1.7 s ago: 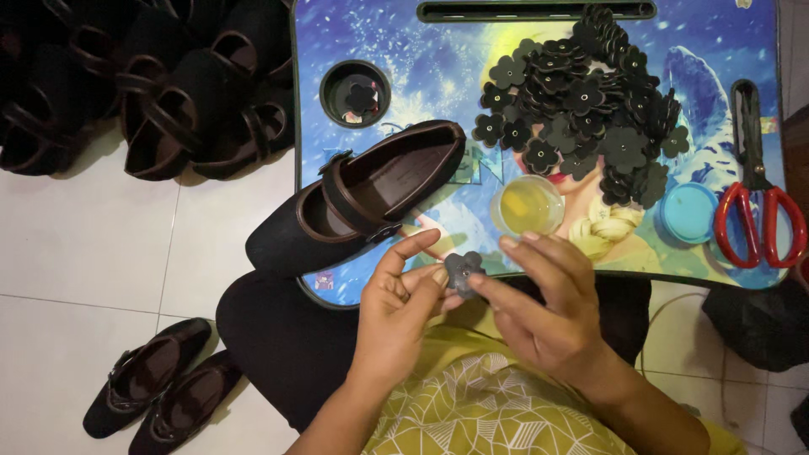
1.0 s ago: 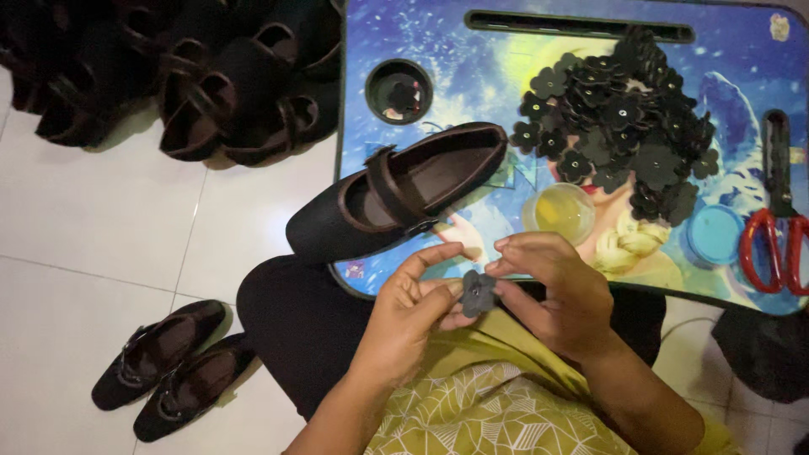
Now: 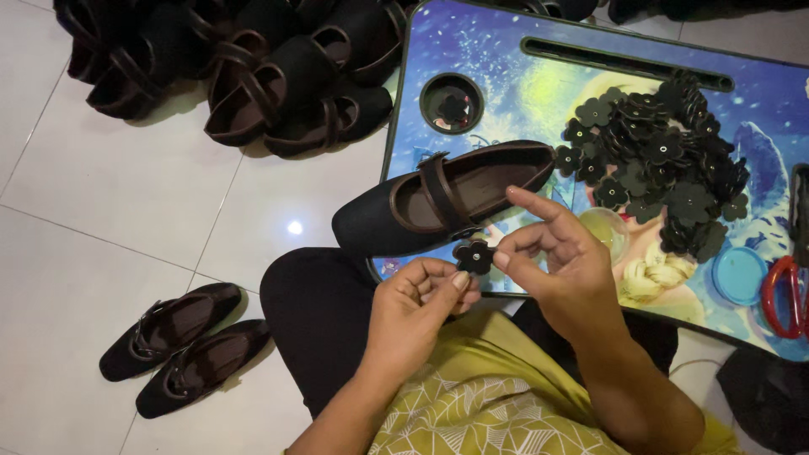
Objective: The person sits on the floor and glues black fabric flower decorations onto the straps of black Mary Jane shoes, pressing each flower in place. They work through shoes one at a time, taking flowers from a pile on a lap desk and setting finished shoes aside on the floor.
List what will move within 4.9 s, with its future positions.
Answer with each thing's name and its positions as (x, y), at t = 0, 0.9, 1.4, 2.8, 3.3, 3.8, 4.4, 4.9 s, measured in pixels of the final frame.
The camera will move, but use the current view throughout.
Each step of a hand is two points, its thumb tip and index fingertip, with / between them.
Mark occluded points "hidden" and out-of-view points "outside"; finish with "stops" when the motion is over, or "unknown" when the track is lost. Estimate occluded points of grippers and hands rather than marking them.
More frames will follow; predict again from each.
black Mary Jane shoe: (440, 200) (436, 209) (429, 214) (427, 207) (427, 213) (428, 218) (420, 223) (397, 204)
black fabric flower: (475, 257) (478, 221) (445, 207) (438, 203) (440, 222) (439, 234) (413, 249) (389, 226)
left hand: (457, 275)/(461, 274) (402, 185)/(415, 152) (373, 146)/(402, 133) (435, 204)/(414, 123) (433, 222)/(421, 142) (436, 233)/(423, 177) (415, 259)/(395, 197) (380, 242)/(361, 179)
right hand: (502, 258)/(514, 192) (503, 210)/(476, 127) (470, 200)/(459, 125) (458, 196)/(458, 117) (447, 242)/(451, 146) (442, 251)/(454, 144) (682, 241)/outside (657, 268)/(784, 233)

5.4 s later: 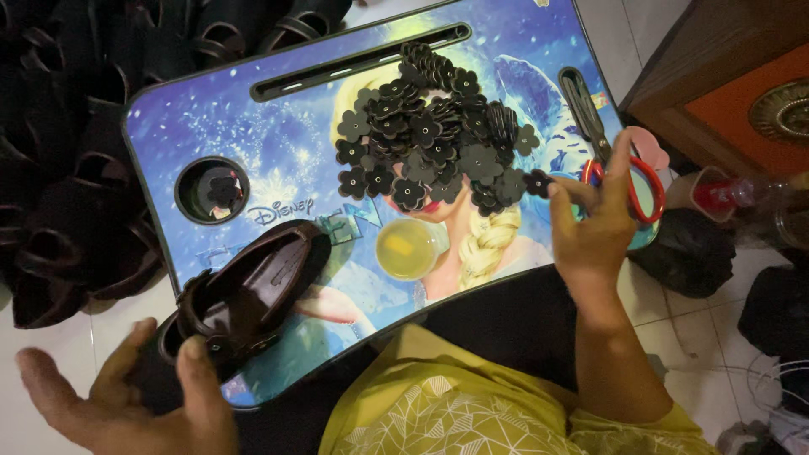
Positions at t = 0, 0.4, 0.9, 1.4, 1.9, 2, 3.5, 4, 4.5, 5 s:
black Mary Jane shoe: (234, 310) (227, 317) (227, 317) (227, 317) (227, 317) (227, 317) (227, 317) (227, 317) (234, 316) (255, 314)
black fabric flower: (217, 348) (219, 346) (219, 346) (219, 346) (219, 346) (219, 346) (219, 346) (219, 346) (227, 347) (231, 295)
black fabric flower: (538, 183) (505, 234) (381, 313) (378, 307) (393, 302) (397, 304) (401, 317) (390, 335) (339, 282) (305, 289)
left hand: (200, 346)/(66, 346) (410, 325)/(400, 292) (379, 323)/(360, 287) (373, 323)/(366, 297) (382, 324)/(367, 281) (385, 327)/(370, 281) (381, 333)/(347, 279) (366, 348)/(340, 291) (218, 326)/(202, 303) (270, 302)/(232, 262)
right hand: (551, 190)/(620, 140) (529, 232)/(578, 166) (431, 285)/(433, 249) (425, 289)/(432, 251) (439, 324)/(422, 308) (435, 326)/(412, 312) (426, 321)/(394, 313) (411, 318)/(399, 278) (369, 275)/(349, 214) (317, 272)/(276, 215)

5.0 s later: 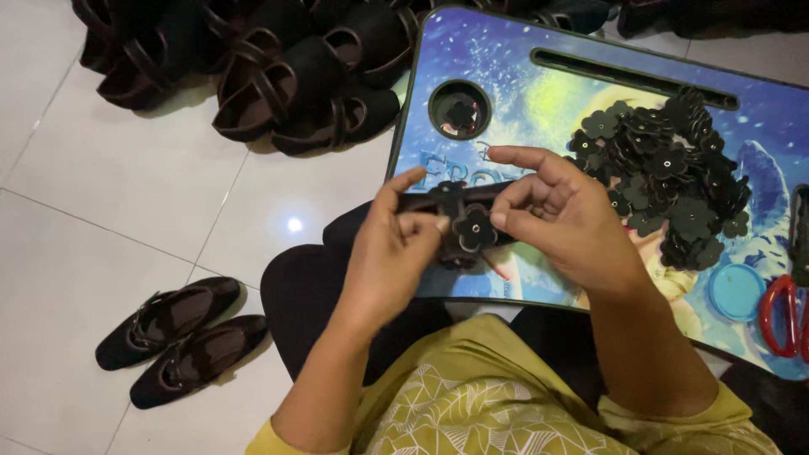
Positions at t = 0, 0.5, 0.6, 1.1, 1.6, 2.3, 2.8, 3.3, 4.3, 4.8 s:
black Mary Jane shoe: (436, 221) (437, 238) (436, 240) (436, 242) (436, 241) (443, 243) (442, 243) (445, 242) (450, 221) (451, 222)
black fabric flower: (449, 193) (460, 215) (459, 216) (461, 219) (462, 221) (464, 230) (464, 232) (466, 229) (455, 191) (455, 195)
black fabric flower: (475, 229) (472, 264) (472, 264) (474, 264) (473, 264) (473, 271) (472, 272) (469, 274) (448, 225) (447, 233)
left hand: (439, 221)/(418, 172) (438, 240)/(425, 193) (441, 243)/(426, 194) (473, 269)/(424, 195) (473, 271)/(427, 197) (468, 278)/(436, 214) (464, 276)/(436, 218) (464, 264)/(445, 226) (461, 192)/(441, 149) (451, 182)/(440, 157)
right hand: (499, 221)/(493, 157) (495, 254)/(475, 176) (497, 253)/(472, 175) (490, 253)/(464, 179) (491, 254)/(469, 177) (488, 275)/(494, 212) (487, 273)/(495, 214) (483, 278)/(497, 214) (448, 238)/(496, 154) (445, 247)/(496, 161)

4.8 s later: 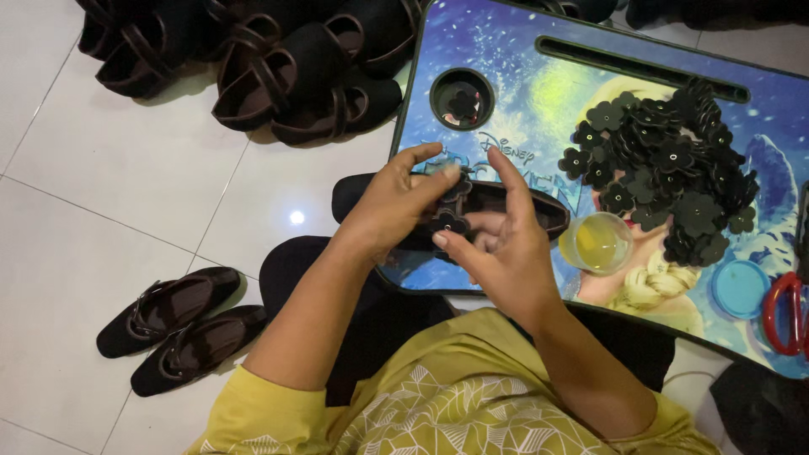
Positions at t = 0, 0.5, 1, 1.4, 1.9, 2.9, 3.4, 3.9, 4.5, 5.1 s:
black Mary Jane shoe: (451, 215) (444, 218) (449, 213) (448, 206) (445, 206) (447, 199) (450, 201) (327, 254) (248, 367) (239, 390)
black fabric flower: (455, 187) (460, 186) (479, 187) (473, 186) (472, 183) (469, 178) (475, 173) (328, 240) hidden hidden
black fabric flower: (447, 226) (432, 231) (433, 210) (435, 190) (435, 188) (437, 185) (439, 180) (308, 268) hidden hidden
left hand: (452, 174)/(441, 148) (457, 185)/(450, 135) (483, 163)/(488, 114) (436, 203)/(413, 164) (432, 196)/(435, 169) (426, 224)/(380, 159) (452, 240)/(360, 193) (354, 308)/(316, 272) (258, 364)/(245, 367) (240, 383)/(232, 441)
right hand: (445, 240)/(498, 153) (477, 282)/(553, 179) (503, 268)/(581, 182) (461, 214)/(513, 136) (460, 190)/(463, 135) (484, 197)/(521, 129) (483, 233)/(548, 153) (421, 275)/(460, 180) (448, 241)/(483, 158) (449, 252)/(488, 174)

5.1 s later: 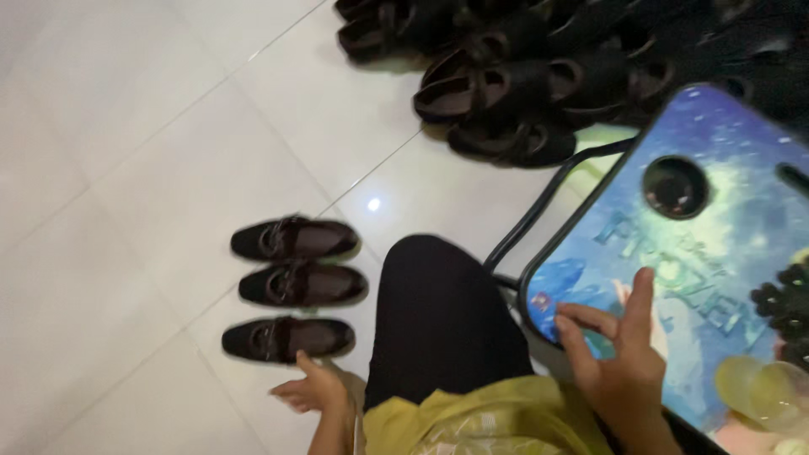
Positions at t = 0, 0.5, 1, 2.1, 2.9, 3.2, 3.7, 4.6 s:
black Mary Jane shoe: hidden hidden hidden (471, 152) (428, 140) (460, 150) (620, 271) (652, 279)
black fabric flower: hidden hidden hidden hidden hidden hidden outside (595, 362)
left hand: (294, 333)/(261, 380) (401, 46)/(356, 5) outside (495, 165)/(478, 170) (392, 142)/(389, 141) (410, 155)/(414, 150) (526, 304)/(538, 283) (589, 367)/(595, 350)
right hand: (564, 323)/(654, 272) (573, 316)/(609, 278) unknown

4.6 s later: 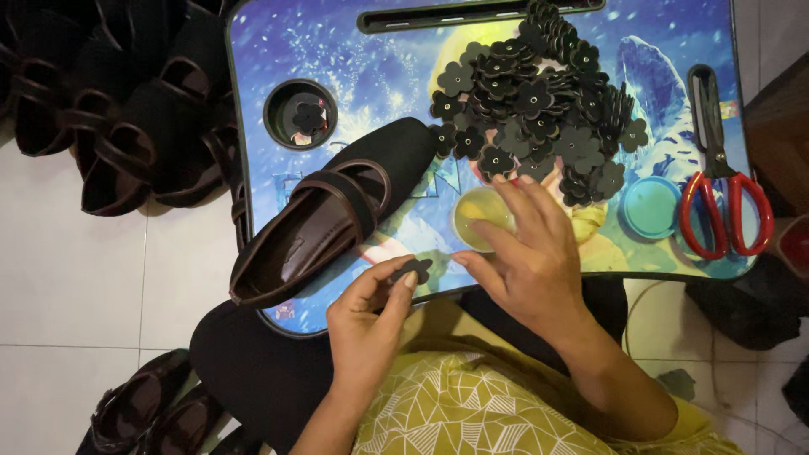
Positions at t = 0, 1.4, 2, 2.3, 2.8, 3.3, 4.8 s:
black fabric flower: (412, 270) (449, 284) (447, 290) (445, 293) (441, 294) (423, 289) (439, 294)
left hand: (409, 280)/(407, 260) (423, 298)/(396, 234) (420, 300)/(387, 234) (421, 299)/(385, 231) (419, 299)/(380, 233) (402, 294)/(372, 237) (417, 299)/(379, 235)
right hand: (460, 256)/(479, 222) (471, 308)/(449, 291) (470, 319)/(445, 300) (477, 314)/(453, 299) (487, 302)/(468, 288) (475, 261)/(494, 240) (487, 304)/(465, 287)

